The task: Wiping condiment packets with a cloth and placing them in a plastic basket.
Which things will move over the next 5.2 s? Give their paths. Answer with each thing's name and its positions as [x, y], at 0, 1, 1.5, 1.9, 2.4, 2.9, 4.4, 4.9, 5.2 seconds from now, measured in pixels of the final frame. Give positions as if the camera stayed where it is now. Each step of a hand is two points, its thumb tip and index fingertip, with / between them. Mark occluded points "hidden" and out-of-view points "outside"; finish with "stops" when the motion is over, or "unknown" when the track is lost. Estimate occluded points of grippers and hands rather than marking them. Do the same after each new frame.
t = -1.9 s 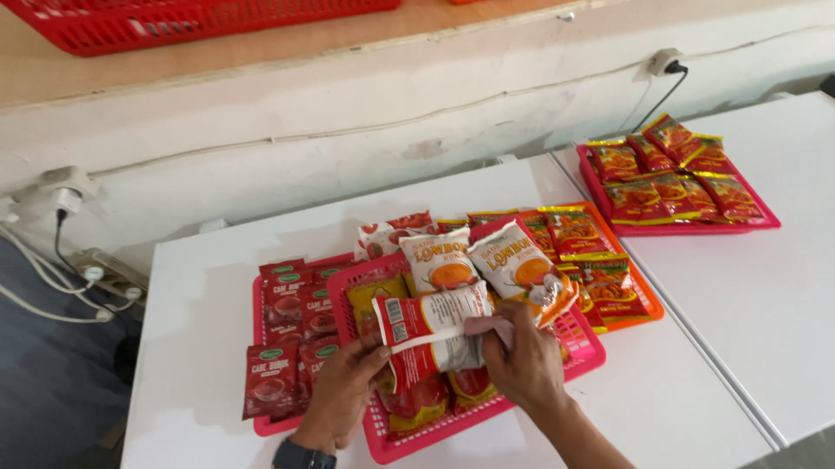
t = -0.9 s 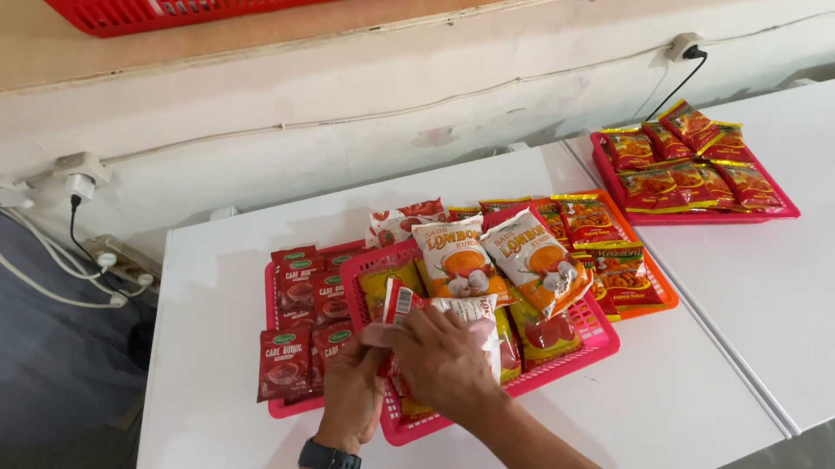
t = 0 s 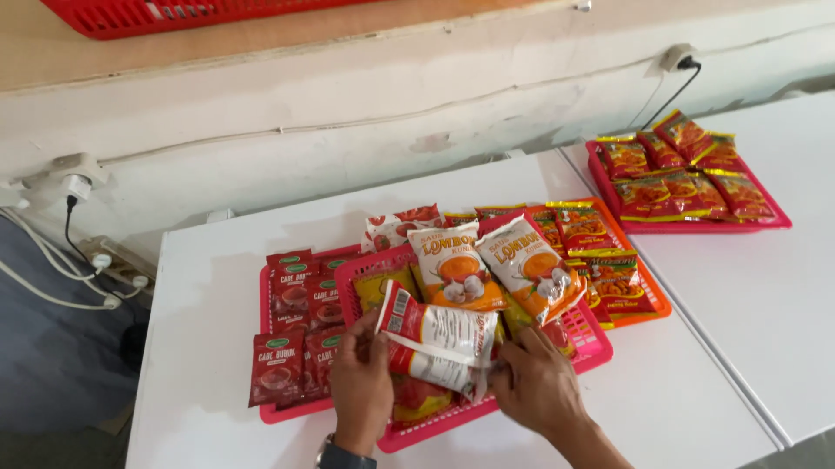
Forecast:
red and white Saus Lombok Merah packet: [434, 341] [438, 343] [452, 312] [443, 300] [445, 313] [457, 319] [442, 364] [447, 349] [450, 371]
pale pink cloth: [493, 374] [487, 373] [494, 283] [461, 314] [438, 338] [495, 301] [436, 348] [483, 284] [451, 324]
left hand: [382, 332]/[376, 315] [409, 343]/[411, 331] [425, 328]/[418, 323] [422, 333]/[389, 307] [413, 334]/[430, 319] [418, 340]/[419, 327] [462, 364]/[457, 334] [462, 361]/[440, 304] [462, 366]/[452, 317]
right hand: [500, 368]/[507, 367] [478, 358]/[483, 348] [494, 276]/[494, 268] [462, 321]/[457, 310] [439, 355]/[432, 319] [499, 280]/[490, 267] [458, 346]/[430, 291] [486, 290]/[473, 256] [458, 333]/[434, 290]

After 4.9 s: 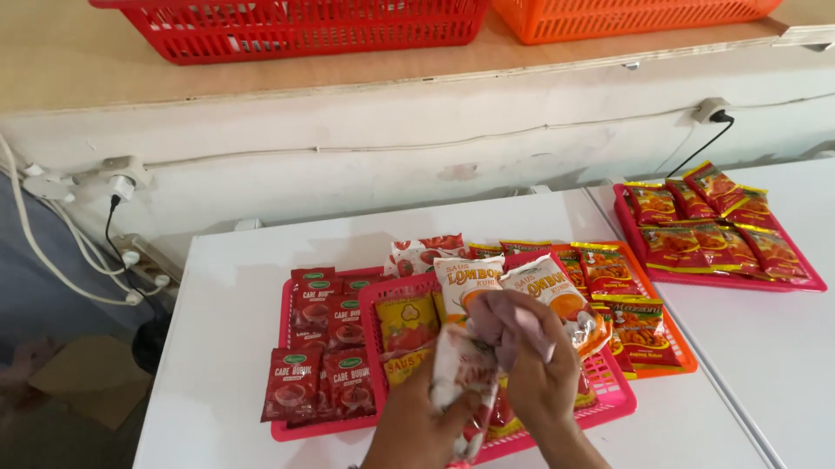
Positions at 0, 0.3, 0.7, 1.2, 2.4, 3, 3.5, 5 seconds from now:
red and white Saus Lombok Merah packet: [465, 384] [466, 407] [485, 394] [518, 383] [487, 296] [531, 328] [471, 128] outside
pale pink cloth: [506, 323] [471, 360] [528, 357] [523, 302] [545, 375] hidden hidden hidden
left hand: [478, 399]/[460, 337] [477, 403]/[472, 352] [484, 375]/[468, 360] [500, 369]/[502, 374] [436, 296]/[467, 277] [516, 321]/[505, 307] [418, 143]/[403, 125] outside
right hand: [508, 330]/[499, 294] [477, 369]/[457, 324] [529, 334]/[514, 313] [516, 314]/[512, 303] [526, 393]/[522, 364] [578, 269]/[542, 267] [498, 128]/[466, 136] outside/[278, 1]

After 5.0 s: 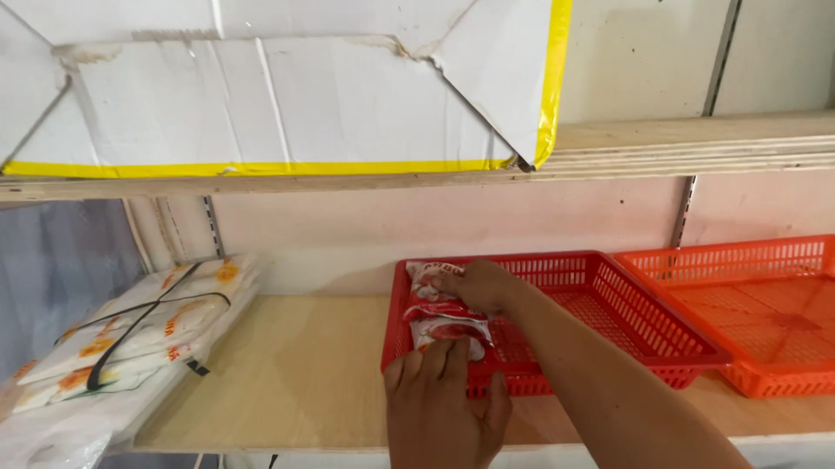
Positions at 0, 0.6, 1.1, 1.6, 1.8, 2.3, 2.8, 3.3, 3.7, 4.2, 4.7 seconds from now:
pale pink cloth: hidden hidden [500, 324] [645, 426] outside hidden hidden hidden hidden hidden outside
left hand: [497, 380]/[467, 346] [497, 384]/[463, 344] [510, 385]/[470, 345] [510, 384]/[491, 347] outside/[557, 443] outside outside outside outside outside outside
right hand: [434, 283]/[465, 302] [455, 298]/[461, 291] [452, 263]/[473, 274] [665, 395]/[638, 376] outside outside outside outside outside outside outside

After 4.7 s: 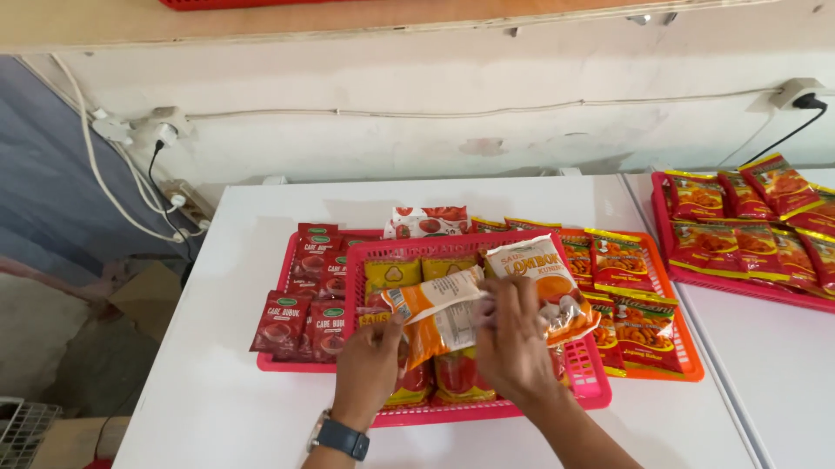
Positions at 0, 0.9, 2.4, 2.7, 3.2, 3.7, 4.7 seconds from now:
orange and white Saus Lombok Kuning packet: [437, 315] [430, 313] [398, 318] [391, 317] [388, 317] [389, 305] [404, 333]
pale pink cloth: [488, 310] [365, 332] [431, 266] [417, 283] [398, 306] [438, 334] [471, 355]
left hand: [399, 315]/[400, 341] [391, 343]/[403, 346] [372, 333]/[364, 341] [363, 339]/[362, 341] [366, 343]/[364, 352] [385, 323]/[379, 307] [380, 335]/[370, 332]
right hand: [489, 324]/[486, 290] [378, 354]/[366, 332] [444, 298]/[432, 269] [411, 327]/[404, 313] [409, 315]/[393, 311] [433, 296]/[414, 278] [456, 319]/[451, 306]

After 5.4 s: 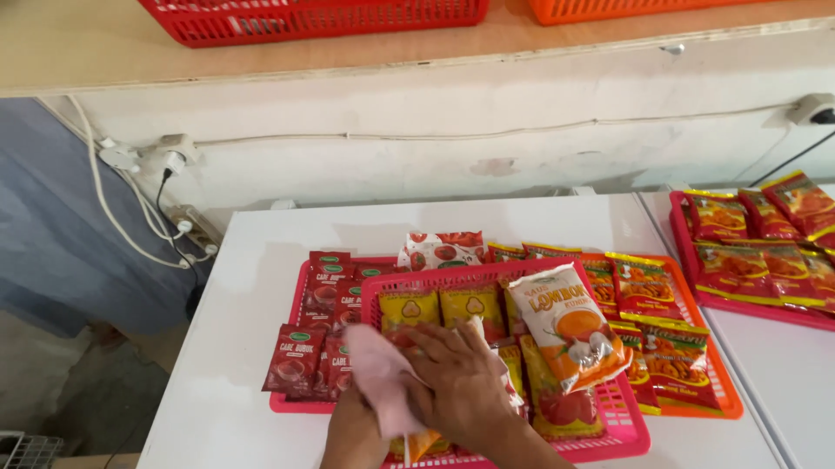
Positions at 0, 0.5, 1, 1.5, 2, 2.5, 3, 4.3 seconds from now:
orange and white Saus Lombok Kuning packet: [444, 384] [431, 391] [451, 383] [454, 390] [449, 372] [435, 373] [451, 353] [465, 419]
pale pink cloth: [384, 378] [466, 325] [408, 366] [464, 314] [503, 297] [441, 332] [456, 306] [472, 356]
left hand: [398, 378]/[396, 367] [408, 371]/[415, 362] [400, 379]/[421, 370] [412, 377]/[435, 360] [405, 362]/[428, 346] [413, 370]/[423, 343] [446, 384]/[421, 337] [466, 422]/[462, 400]
right hand: [408, 377]/[401, 344] [496, 320]/[478, 312] [425, 376]/[423, 329] [504, 319]/[493, 285] [514, 330]/[503, 297] [485, 365]/[459, 337] [466, 358]/[457, 314] [469, 351]/[451, 317]

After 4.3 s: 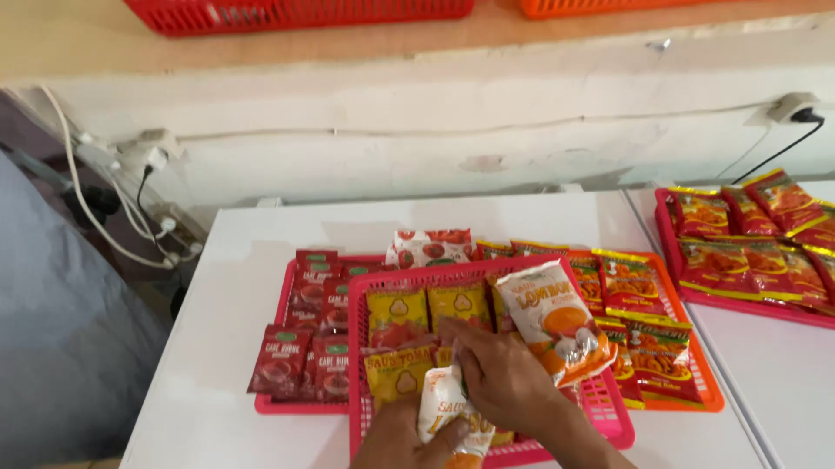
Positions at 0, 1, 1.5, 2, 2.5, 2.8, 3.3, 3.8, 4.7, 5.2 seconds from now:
orange and white Saus Lombok Kuning packet: [455, 419] [403, 363] [383, 339] [401, 252] outside outside outside stops
orange and white Saus Lombok Kuning packet: [557, 320] [557, 320] [557, 320] [557, 320] [557, 320] hidden hidden hidden [555, 304] [528, 312]
pale pink cloth: [462, 357] [385, 384] [423, 419] [404, 250] outside outside outside outside [540, 346] hidden
left hand: [456, 423]/[452, 400] [361, 363]/[385, 352] [331, 331]/[371, 311] [361, 198]/[391, 198] outside outside outside outside [516, 366]/[511, 343] [523, 326]/[529, 328]
right hand: [459, 352]/[442, 317] [430, 421]/[409, 403] [478, 389]/[477, 346] [443, 249]/[425, 214] outside outside outside outside [526, 336]/[524, 323] [550, 366]/[547, 345]

